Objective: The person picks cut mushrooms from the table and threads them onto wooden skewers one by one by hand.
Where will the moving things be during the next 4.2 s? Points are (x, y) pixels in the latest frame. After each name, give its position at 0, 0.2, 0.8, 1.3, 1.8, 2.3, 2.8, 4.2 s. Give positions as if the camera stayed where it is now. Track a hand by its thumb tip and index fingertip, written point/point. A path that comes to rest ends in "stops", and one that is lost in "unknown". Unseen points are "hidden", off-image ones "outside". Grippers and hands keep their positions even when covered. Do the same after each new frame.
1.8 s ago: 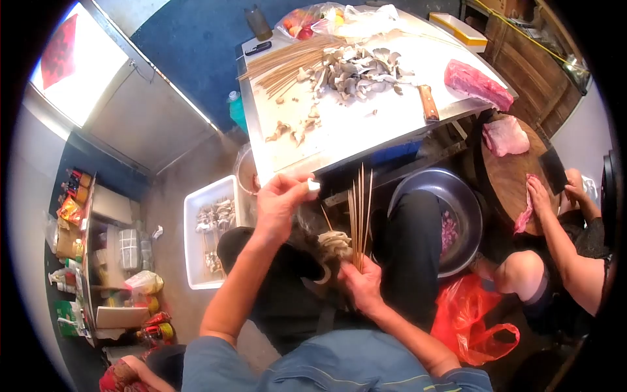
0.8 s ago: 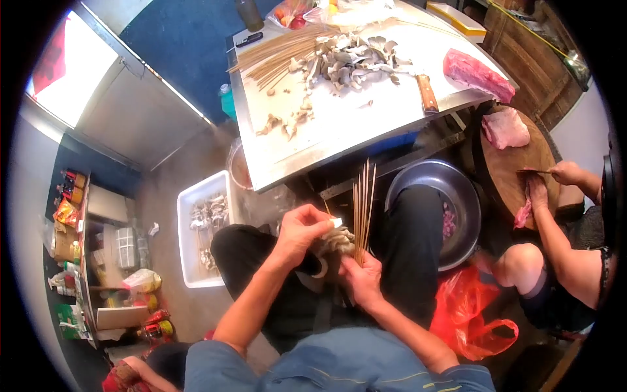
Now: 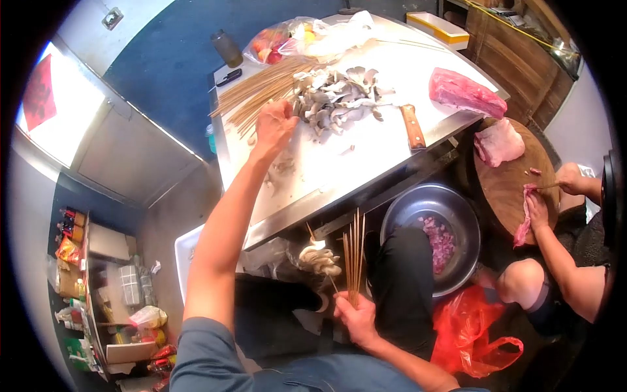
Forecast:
wooden skewer of mushrooms: (319, 260) (320, 260) (310, 273) (310, 273) (312, 273) (317, 262) (316, 266) (308, 271)
small white mushroom piece: (319, 244) (320, 245) (307, 256) (306, 257) hidden hidden hidden hidden
long grey mushroom slice: hidden (286, 107) (281, 221) (288, 243) (310, 257) (314, 243) (312, 247) (307, 252)
white-stemmed mushroom piece: hidden hidden hidden hidden hidden hidden (290, 107) (289, 236)
left hand: (294, 117)/(289, 115) (286, 116)/(282, 109) (274, 214)/(283, 211) (278, 241)/(284, 236) (298, 261)/(295, 255) (283, 206)/(283, 204) (291, 113)/(288, 99) (279, 237)/(277, 239)
right hand: (339, 299)/(336, 298) (340, 299)/(336, 298) (333, 311)/(329, 307) (334, 310)/(330, 308) (334, 310)/(330, 308) (336, 303)/(333, 302) (336, 303)/(332, 304) (332, 310)/(328, 308)

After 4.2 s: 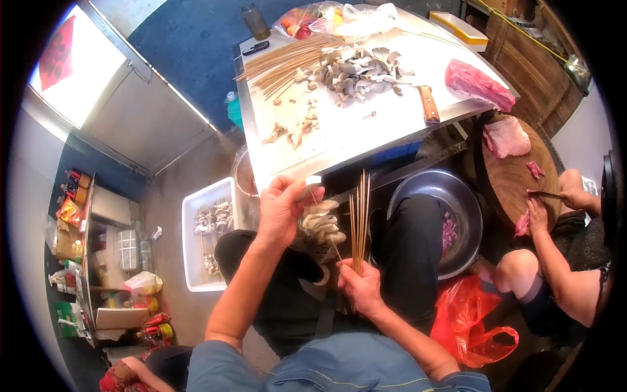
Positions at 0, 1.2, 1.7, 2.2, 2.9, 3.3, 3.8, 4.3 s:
bunch of bare wooden skewers: (359, 224) (361, 220) (365, 219) (341, 221) (332, 229) (324, 235) (324, 236) (333, 235)
wooden skewer of mushrooms: (322, 224) (337, 240) (330, 224) (320, 218) (252, 205) (263, 208) (278, 213) (270, 213)
white-stemmed mushroom piece: (312, 181) (333, 217) (322, 202) (314, 201) (241, 190) (253, 192) (267, 198) (258, 198)
left hand: (301, 181)/(299, 184) (331, 222)/(328, 214) (319, 208)/(315, 200) (320, 225)/(322, 213) (254, 207)/(250, 193) (266, 212)/(260, 195) (282, 219)/(272, 198) (275, 217)/(267, 198)
right hand: (343, 266)/(339, 265) (344, 260)/(342, 260) (349, 258)/(344, 257) (341, 262)/(339, 253) (338, 267)/(333, 266) (333, 273)/(325, 270) (328, 274)/(324, 271) (332, 273)/(330, 269)

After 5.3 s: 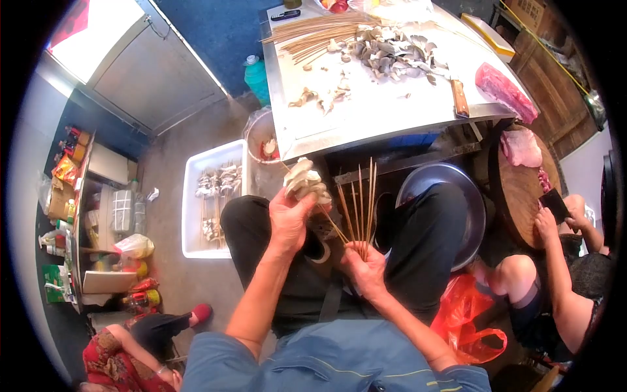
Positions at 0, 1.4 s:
wooden skewer of mushrooms: (308, 187) (316, 202)
white-stemmed mushroom piece: (299, 169) (309, 181)
left hand: (315, 193)/(308, 171) (301, 185)/(302, 179)

